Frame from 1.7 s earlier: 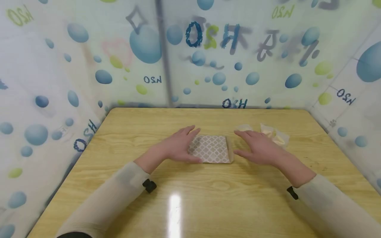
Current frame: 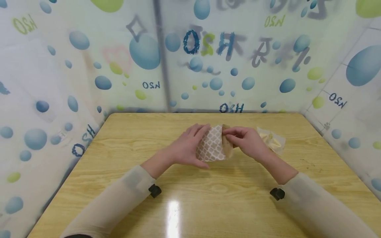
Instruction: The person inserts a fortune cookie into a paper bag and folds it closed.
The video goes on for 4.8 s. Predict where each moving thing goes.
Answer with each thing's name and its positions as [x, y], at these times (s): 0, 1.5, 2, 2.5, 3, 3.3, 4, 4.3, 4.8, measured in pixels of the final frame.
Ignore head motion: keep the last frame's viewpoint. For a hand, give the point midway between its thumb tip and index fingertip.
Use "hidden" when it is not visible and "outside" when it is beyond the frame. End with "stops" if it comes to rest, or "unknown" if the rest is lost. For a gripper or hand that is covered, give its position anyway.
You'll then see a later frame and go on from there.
patterned paper bag: [213, 143] [204, 141] [204, 141] [204, 142] [204, 141] [202, 141] [207, 145] stops
wrapped fortune cookie: [276, 143] [276, 143] [274, 145] [270, 144] [266, 137] [246, 135] [222, 139] [216, 141] [215, 142]
left hand: [206, 145] [196, 144] [197, 143] [197, 144] [197, 144] [196, 144] [200, 147] stops
right hand: [222, 135] [268, 134] [274, 141] [271, 141] [262, 133] [245, 132] [222, 138] [220, 137] [218, 141]

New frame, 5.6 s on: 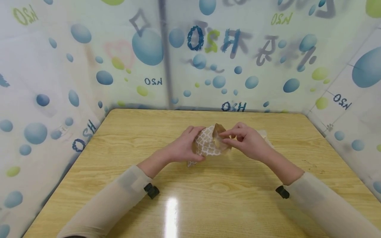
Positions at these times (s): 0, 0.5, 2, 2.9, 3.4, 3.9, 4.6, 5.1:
wrapped fortune cookie: [264, 136] [264, 136] [267, 138] [242, 137] [232, 143] [227, 140] [222, 141] [221, 139]
right hand: [221, 139] [251, 127] [263, 134] [243, 132] [229, 136] [227, 133] [223, 134] [229, 134]

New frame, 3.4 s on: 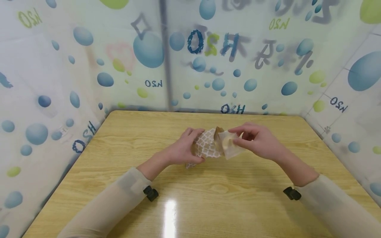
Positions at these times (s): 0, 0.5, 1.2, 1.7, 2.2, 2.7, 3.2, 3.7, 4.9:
wrapped fortune cookie: [231, 143] [226, 140] [221, 141] [221, 140] [220, 140] [219, 141] [218, 142] [217, 141] hidden
right hand: [228, 137] [226, 135] [223, 136] [228, 135] [224, 136] [220, 137] [218, 139] [220, 139] [216, 142]

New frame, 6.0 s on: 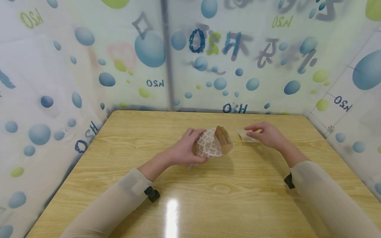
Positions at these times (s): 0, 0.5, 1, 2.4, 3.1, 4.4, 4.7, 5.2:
wrapped fortune cookie: [247, 136] [251, 140] [248, 144] [235, 140] [230, 140] [226, 142] stops
right hand: [243, 131] [241, 141] [243, 143] [233, 136] [227, 139] [230, 139] [225, 142] [227, 140]

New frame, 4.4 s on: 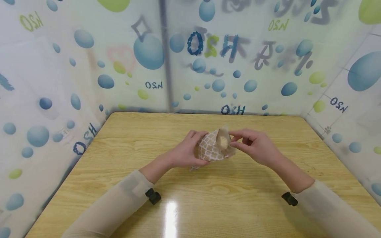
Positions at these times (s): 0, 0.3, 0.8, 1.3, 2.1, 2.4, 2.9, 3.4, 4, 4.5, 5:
patterned paper bag: [211, 147] [211, 148] [211, 147] [211, 147] [212, 148] [212, 148] [211, 145] [213, 142] [216, 148] [213, 154] [213, 155]
left hand: [206, 148] [206, 149] [205, 148] [205, 148] [206, 149] [207, 149] [205, 148] [209, 144] [209, 140] [204, 144] [206, 143]
right hand: [228, 140] [224, 143] [225, 141] [226, 141] [220, 146] [218, 147] [224, 134] [217, 138] [220, 142] [223, 145] [222, 144]

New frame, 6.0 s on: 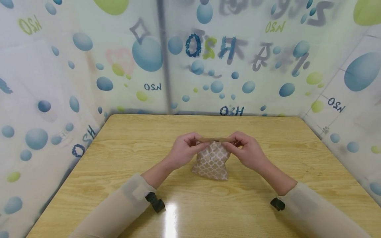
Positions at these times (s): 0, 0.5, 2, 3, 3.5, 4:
patterned paper bag: [212, 160] [212, 159] [212, 158] [213, 165] [211, 168] [212, 170]
right hand: [221, 144] [219, 145] [219, 144] [220, 148] [216, 145] [216, 150]

